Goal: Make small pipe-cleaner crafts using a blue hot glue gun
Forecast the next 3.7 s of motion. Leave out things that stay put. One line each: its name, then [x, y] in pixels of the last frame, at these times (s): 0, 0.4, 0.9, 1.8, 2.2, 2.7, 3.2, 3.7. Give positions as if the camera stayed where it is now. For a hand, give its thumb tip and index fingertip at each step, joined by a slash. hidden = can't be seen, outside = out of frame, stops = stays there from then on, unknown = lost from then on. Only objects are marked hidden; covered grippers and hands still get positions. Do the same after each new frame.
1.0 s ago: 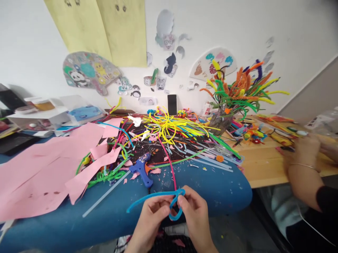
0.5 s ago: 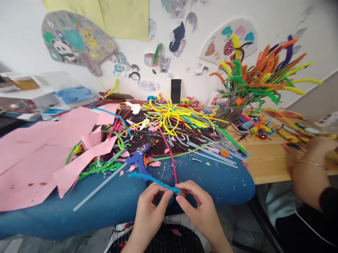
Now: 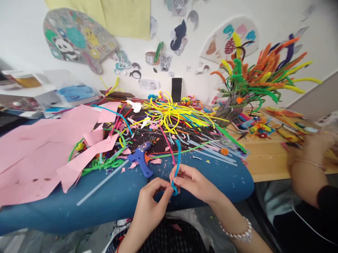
blue looped pipe cleaner: [175, 179] [180, 181] [174, 184] [154, 178] [144, 180] [132, 190] [140, 189] [146, 173]
blue hot glue gun: [140, 156] [140, 156] [140, 156] [140, 156] [140, 156] [138, 155] [179, 145] [187, 151]
left hand: [172, 186]/[173, 194] [170, 184]/[171, 188] [168, 183]/[170, 183] [153, 182]/[155, 184] [139, 178]/[142, 182] [127, 187]/[132, 189] [135, 184]/[139, 187] [141, 168]/[144, 171]
right hand: [172, 179]/[174, 180] [172, 181]/[179, 180] [179, 179]/[187, 185] [153, 178]/[155, 181] [151, 177]/[149, 171] [142, 165]/[146, 158] [180, 150]/[169, 147] [189, 156]/[177, 156]

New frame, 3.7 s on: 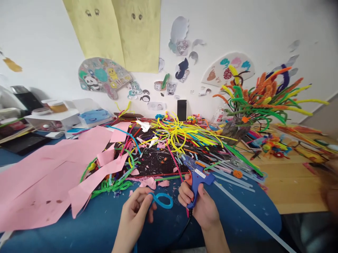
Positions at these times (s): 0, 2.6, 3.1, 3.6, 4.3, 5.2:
blue looped pipe cleaner: [156, 198] [107, 223] [121, 202] [136, 188] [147, 192] [146, 192]
blue hot glue gun: [198, 175] hidden hidden [213, 210] [184, 185] [179, 205]
left hand: [151, 192]/[153, 195] [106, 212]/[110, 221] [118, 191]/[121, 200] [131, 185]/[133, 189] [147, 194]/[145, 192] [143, 194]/[143, 198]

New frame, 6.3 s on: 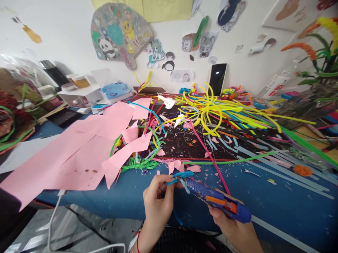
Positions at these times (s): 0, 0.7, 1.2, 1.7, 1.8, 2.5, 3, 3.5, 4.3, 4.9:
blue looped pipe cleaner: [175, 178] [175, 178] [176, 179] [175, 177] [175, 178] [175, 177] [152, 180] [144, 203] [197, 205] [191, 196]
blue hot glue gun: [218, 200] [220, 203] [219, 201] [218, 199] [218, 199] [229, 201] [190, 152] [188, 154] stops
left hand: [173, 180]/[174, 182] [171, 180]/[173, 182] [172, 182]/[174, 183] [172, 182]/[174, 183] [172, 182]/[174, 184] [171, 181]/[173, 184] [153, 181]/[147, 185] [138, 206]/[126, 202] [183, 206]/[194, 204] [179, 202]/[189, 198]
right hand: [206, 207]/[212, 214] [214, 212]/[210, 213] unknown

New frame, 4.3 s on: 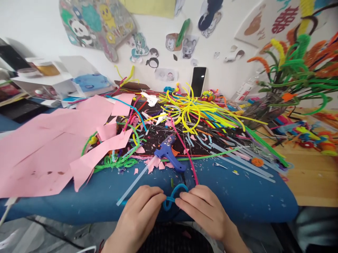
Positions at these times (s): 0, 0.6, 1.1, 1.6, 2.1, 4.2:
blue looped pipe cleaner: [171, 199] [167, 191] [168, 186] [168, 185] [165, 187] [141, 175]
left hand: [158, 202]/[168, 199] [155, 199]/[165, 193] [157, 197]/[165, 193] [159, 194]/[167, 191] [157, 196]/[164, 196] [135, 172]/[135, 180]
right hand: [190, 209]/[175, 201] [175, 196]/[169, 193] [175, 196]/[169, 193] [175, 196]/[168, 192] [180, 191]/[172, 190] [222, 192]/[219, 183]

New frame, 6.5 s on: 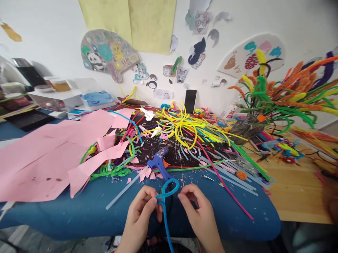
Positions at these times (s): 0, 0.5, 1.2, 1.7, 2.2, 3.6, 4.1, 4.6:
blue looped pipe cleaner: [164, 197] [176, 233] outside [178, 225] [164, 194] [173, 196] [177, 198] [175, 199]
left hand: [157, 193]/[156, 203] [159, 228]/[170, 230] [163, 239]/[170, 245] [165, 224]/[169, 232] [156, 193]/[157, 199] [168, 194]/[171, 204] stops
right hand: [180, 193]/[180, 196] [190, 202]/[189, 212] outside [185, 221]/[181, 228] [194, 192]/[189, 204] [173, 199]/[173, 201] [175, 199]/[174, 202] [174, 209]/[174, 199]

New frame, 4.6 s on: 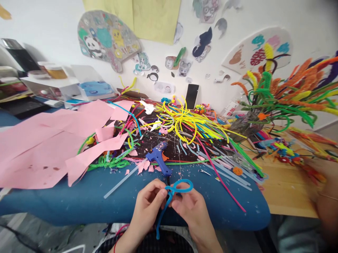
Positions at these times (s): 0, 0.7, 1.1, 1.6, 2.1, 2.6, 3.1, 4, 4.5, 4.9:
blue looped pipe cleaner: [173, 190] [173, 192] [173, 192] [171, 193] [167, 190] [169, 188] [174, 190] [173, 197] [174, 201] [169, 190]
left hand: [168, 187]/[167, 194] [167, 191]/[170, 200] [169, 194]/[171, 199] [166, 192]/[169, 202] [160, 189]/[162, 197] [166, 187]/[167, 193] [169, 192]/[167, 195] [173, 200]/[172, 209] [174, 206]/[170, 208] [165, 195]/[163, 200]
right hand: [172, 200]/[172, 191] [175, 190]/[173, 195] [175, 190]/[174, 195] [172, 191]/[170, 197] [178, 194]/[174, 201] [176, 193]/[170, 198] [175, 189]/[172, 194] [174, 193]/[176, 202] [172, 197]/[178, 204] [175, 213]/[165, 200]

